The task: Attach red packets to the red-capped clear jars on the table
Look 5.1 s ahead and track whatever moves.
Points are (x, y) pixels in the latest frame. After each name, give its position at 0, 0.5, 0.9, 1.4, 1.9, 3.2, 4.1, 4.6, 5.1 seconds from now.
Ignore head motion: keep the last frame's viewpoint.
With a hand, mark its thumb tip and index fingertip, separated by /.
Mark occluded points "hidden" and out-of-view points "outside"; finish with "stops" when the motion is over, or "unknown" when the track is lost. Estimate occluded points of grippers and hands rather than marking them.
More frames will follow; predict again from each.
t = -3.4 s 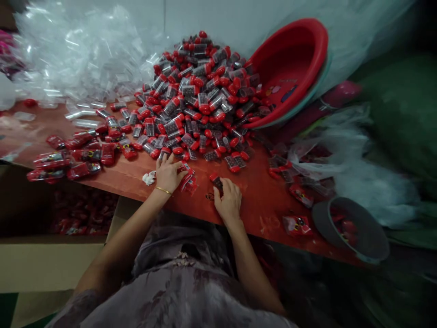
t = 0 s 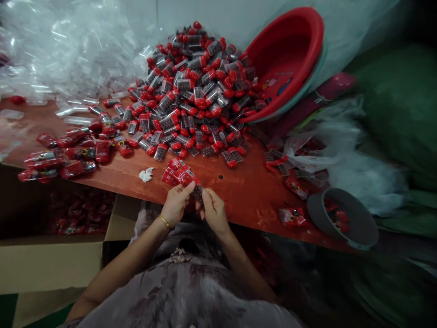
red-capped clear jar: (196, 192) (193, 193) (186, 187) hidden hidden hidden hidden hidden hidden
red-capped clear jar: (229, 159) (229, 159) (229, 159) (222, 164) (217, 185) (219, 184) (217, 191) (204, 204) (205, 203)
red printed packet: hidden hidden hidden hidden (177, 166) (186, 181) (191, 185) (191, 191) (193, 193)
left hand: (198, 185)/(195, 187) (197, 181)/(196, 191) (190, 180)/(187, 191) (70, 195)/(86, 189) (180, 164)/(179, 165) (185, 176)/(181, 178) (188, 179)/(186, 185) (188, 183)/(188, 189) (194, 188)/(192, 191)
right hand: (203, 191)/(198, 197) (197, 187)/(194, 195) (185, 187)/(190, 194) (223, 170)/(220, 161) (215, 186)/(215, 182) (212, 183)/(213, 177) (222, 195)/(216, 190) (211, 204)/(204, 203) (210, 203)/(204, 202)

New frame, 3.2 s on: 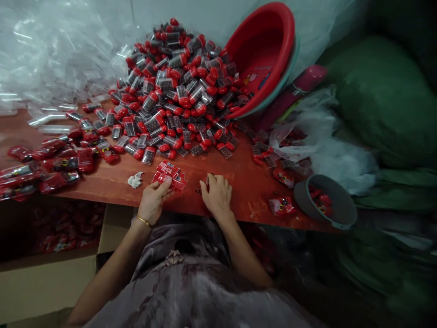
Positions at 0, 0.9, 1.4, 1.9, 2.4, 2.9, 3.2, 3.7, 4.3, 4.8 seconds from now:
red-capped clear jar: (209, 183) (206, 191) (194, 206) (194, 205) (187, 199) (187, 198) (182, 199) (178, 196) (164, 190) hidden
red printed packet: (175, 184) (181, 187) (182, 193) (183, 195) (183, 185) (184, 185) (178, 187) (173, 184) (163, 183) hidden
left hand: (174, 179)/(171, 181) (177, 182)/(176, 188) (178, 185)/(179, 191) (183, 190)/(183, 193) (184, 190)/(186, 197) (186, 193)/(190, 198) (187, 190)/(190, 193) (180, 187)/(188, 199) (169, 183)/(174, 190) (25, 232)/(53, 213)
right hand: (203, 182)/(204, 176) (213, 193)/(207, 189) (203, 205)/(196, 204) (201, 203)/(195, 203) (197, 197)/(192, 196) (195, 198)/(191, 197) (188, 198)/(184, 197) (184, 195)/(185, 198) (170, 190)/(177, 195) (201, 149)/(205, 141)

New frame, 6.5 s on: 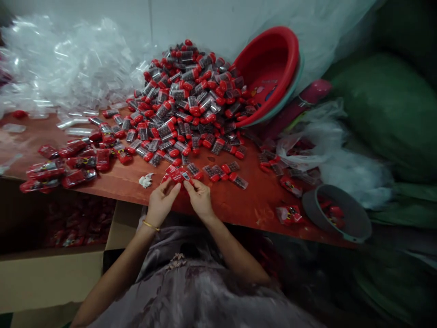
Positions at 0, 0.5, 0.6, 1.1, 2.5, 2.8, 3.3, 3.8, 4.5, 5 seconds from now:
red-capped clear jar: (195, 170) (195, 170) (195, 170) (199, 181) (197, 196) (191, 193) (199, 193) (197, 190) (198, 195) (200, 196)
red printed packet: (179, 176) (181, 183) (181, 181) (179, 186) (186, 189) (184, 186) (185, 183) (188, 176) (185, 179) (183, 184)
left hand: (183, 185)/(179, 178) (183, 188)/(182, 189) (181, 186)/(179, 188) (174, 179)/(176, 183) (186, 184)/(184, 188) (188, 185)/(186, 190) (187, 187)/(192, 194) (183, 184)/(189, 188) (183, 177)/(179, 184) (179, 176)/(176, 183)
right hand: (185, 181)/(182, 188) (185, 187)/(184, 198) (184, 187)/(181, 196) (205, 183)/(196, 174) (200, 203)/(194, 189) (196, 200)/(194, 185) (200, 198)/(198, 195) (199, 198)/(200, 197) (195, 201)/(197, 187) (210, 196)/(203, 207)

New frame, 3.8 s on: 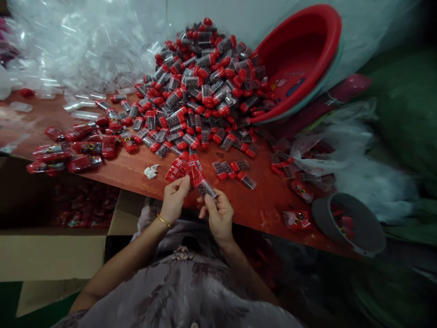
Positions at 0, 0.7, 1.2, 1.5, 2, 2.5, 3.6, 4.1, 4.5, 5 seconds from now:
red-capped clear jar: (204, 187) (204, 192) (206, 193) (204, 197) (205, 192) (200, 190) (144, 184) (128, 184) (146, 188) (187, 197)
red printed packet: (195, 171) (192, 174) (190, 179) (193, 183) (195, 177) (191, 176) (141, 171) (126, 172) (141, 176) (183, 183)
left hand: (190, 180)/(196, 184) (191, 172)/(186, 178) (187, 171)/(183, 177) (191, 176)/(187, 182) (200, 186)/(197, 184) (198, 182)/(196, 185) (145, 177)/(159, 180) (123, 181)/(133, 194) (147, 182)/(157, 189) (181, 189)/(188, 197)
right hand: (206, 195)/(206, 194) (201, 198)/(204, 184) (217, 194)/(209, 204) (214, 191)/(206, 206) (215, 189)/(205, 201) (205, 192)/(197, 201) (150, 189)/(150, 198) (138, 185)/(139, 197) (156, 188)/(154, 200) (195, 196)/(185, 212)

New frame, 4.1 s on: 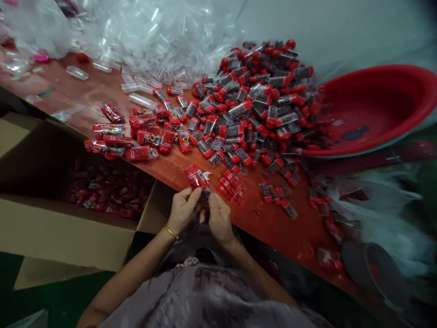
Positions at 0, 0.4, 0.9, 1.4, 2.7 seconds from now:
red-capped clear jar: (203, 192) (220, 200) (266, 221) (278, 217) (269, 220)
red printed packet: (196, 177) (210, 185) (262, 207) (272, 201) (266, 219)
left hand: (201, 189)/(200, 202) (227, 197)/(223, 202) (270, 216)/(262, 222) (282, 215)/(269, 226) (265, 227)/(265, 215)
right hand: (211, 195)/(202, 206) (228, 203)/(216, 212) (275, 224)/(254, 235) (291, 221)/(265, 235) (274, 225)/(266, 218)

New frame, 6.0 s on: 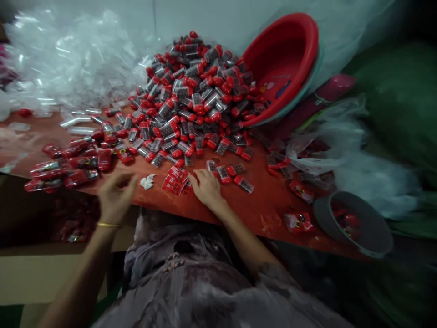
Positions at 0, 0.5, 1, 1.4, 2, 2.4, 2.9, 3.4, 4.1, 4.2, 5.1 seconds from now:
red-capped clear jar: (212, 168) (212, 168) (212, 168) (212, 168) (212, 168) (212, 168) (212, 168) (206, 166) (201, 204) (200, 205) (189, 194)
red printed packet: hidden hidden hidden hidden (175, 178) (179, 180) (181, 184) (181, 184) (188, 193) (188, 194) (183, 183)
stack of red packets: (177, 180) (173, 176) (165, 184) (168, 180) stops
left hand: (138, 178)/(135, 174) (179, 188)/(175, 186) (152, 184)/(145, 178) (145, 178)/(144, 176) (175, 180)/(172, 183) (180, 182)/(175, 180) (183, 184)/(183, 184) (174, 177)/(177, 184) (183, 188)/(184, 194) (184, 188)/(184, 193) (191, 186)/(195, 187)
right hand: (189, 177)/(191, 174) (177, 178)/(179, 174) (175, 185)/(179, 175) (204, 188)/(203, 185) (202, 191)/(200, 190) (184, 178)/(179, 181) (188, 183)/(187, 195) (214, 167)/(202, 161) (203, 201)/(203, 203) (203, 201)/(202, 204) unknown

